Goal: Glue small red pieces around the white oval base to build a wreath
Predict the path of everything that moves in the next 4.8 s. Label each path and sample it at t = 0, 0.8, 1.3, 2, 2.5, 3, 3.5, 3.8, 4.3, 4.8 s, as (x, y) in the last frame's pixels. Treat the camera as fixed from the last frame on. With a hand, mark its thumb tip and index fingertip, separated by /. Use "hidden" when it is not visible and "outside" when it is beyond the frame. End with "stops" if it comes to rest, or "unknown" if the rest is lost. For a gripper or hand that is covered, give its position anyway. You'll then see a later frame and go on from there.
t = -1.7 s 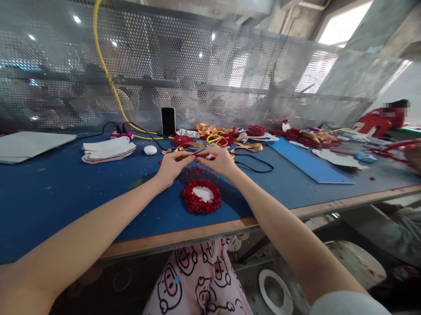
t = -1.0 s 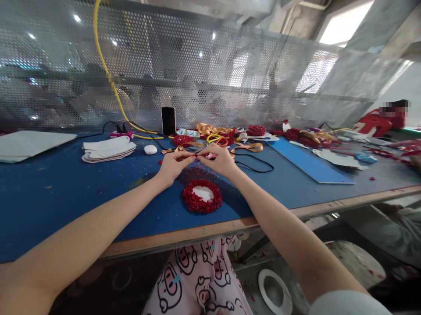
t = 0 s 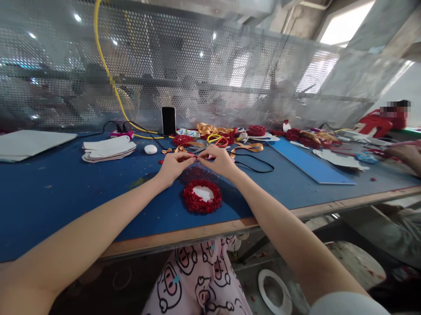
left hand: (197, 160)/(195, 158) (197, 165)/(195, 165) (196, 167)/(195, 169) (200, 162)/(199, 161) stops

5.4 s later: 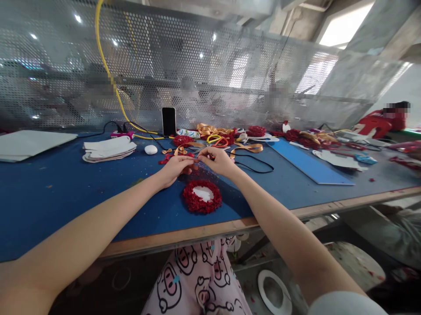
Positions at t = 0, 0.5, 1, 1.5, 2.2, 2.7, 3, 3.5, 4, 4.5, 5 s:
left hand: (196, 163)/(199, 162) (194, 162)/(196, 162) (198, 161)/(195, 163) (190, 158)/(190, 160) (197, 161)/(194, 163) (188, 158)/(186, 160) (194, 158)/(191, 160) (192, 155)/(191, 161) (198, 161)/(197, 161) (197, 163)/(196, 163) (189, 158)/(189, 160)

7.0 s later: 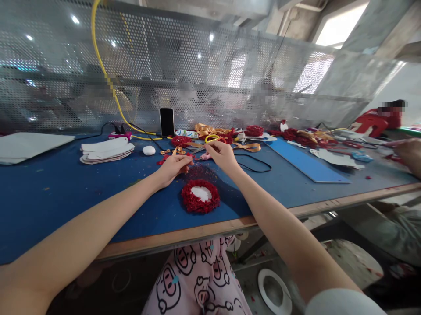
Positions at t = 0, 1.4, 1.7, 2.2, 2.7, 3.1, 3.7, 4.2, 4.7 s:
right hand: (206, 147)/(203, 148) (207, 151)/(206, 158) (208, 151)/(207, 157) (205, 147)/(204, 150) (201, 155)/(198, 152) (195, 161)/(193, 158) (196, 160)/(195, 159) (197, 162)/(195, 163) (195, 162)/(193, 162)

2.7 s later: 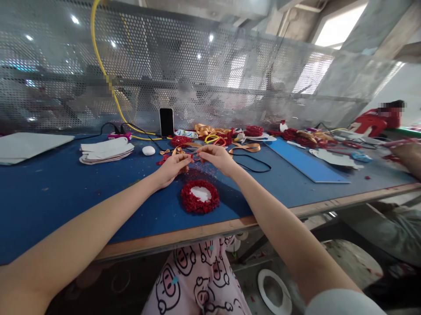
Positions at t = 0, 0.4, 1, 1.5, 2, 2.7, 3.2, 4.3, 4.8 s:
pink hot glue gun: hidden hidden hidden hidden hidden (211, 155) (213, 146) (209, 145) (209, 145)
left hand: (195, 160)/(192, 162) (197, 162)/(194, 162) (196, 161)/(194, 162) (197, 163)/(193, 164) (196, 163)/(192, 164) (193, 162)/(189, 162) (193, 160)/(189, 161) (191, 159)/(183, 164) (191, 160)/(183, 164)
right hand: (200, 156)/(197, 152) (195, 161)/(193, 158) (196, 160)/(195, 159) (196, 163)/(195, 163) (195, 162)/(193, 163) (213, 161)/(216, 159) (213, 156)/(219, 150) (211, 153)/(216, 149) (211, 153)/(216, 150)

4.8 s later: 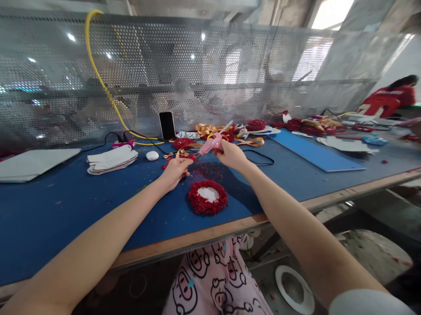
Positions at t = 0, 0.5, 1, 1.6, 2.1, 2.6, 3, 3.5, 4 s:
pink hot glue gun: (212, 144) (212, 145) (213, 150) hidden hidden hidden (209, 157) stops
small red fabric piece: (193, 158) (194, 159) (197, 162) (199, 161) (199, 161) (198, 159) (206, 173) (206, 179) (205, 179)
left hand: (195, 161)/(188, 166) (195, 161)/(187, 166) (199, 163)/(196, 163) (201, 161)/(198, 161) (200, 161)/(197, 163) (200, 161)/(197, 167) (200, 185)/(205, 181) stops
right hand: (214, 152)/(219, 149) (215, 152)/(219, 149) (213, 160)/(219, 154) (199, 163)/(198, 163) (199, 162)/(197, 161) (201, 160)/(200, 160) (209, 174)/(209, 175) (213, 181)/(209, 183) (213, 182)/(209, 183)

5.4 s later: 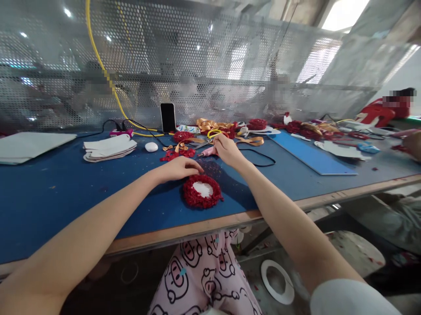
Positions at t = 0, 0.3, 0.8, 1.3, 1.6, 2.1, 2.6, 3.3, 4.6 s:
pink hot glue gun: (210, 151) (210, 151) (210, 151) (216, 151) (216, 152) (220, 141) (216, 139) (211, 147) (208, 148)
small red fabric piece: hidden hidden hidden (191, 153) (196, 160) (200, 169) stops
left hand: (197, 172)/(203, 173) (174, 152)/(183, 150) (189, 162)/(193, 157) (185, 158)/(191, 157) (196, 161)/(195, 159) (199, 170)/(199, 168) (196, 169)/(195, 169) stops
right hand: (215, 142)/(212, 146) (221, 138)/(217, 145) (223, 146)/(223, 147) (217, 157)/(218, 154) (217, 159)/(220, 145) (218, 151)/(221, 144) (217, 150)/(218, 143) (215, 153)/(215, 149) (214, 153)/(212, 151)

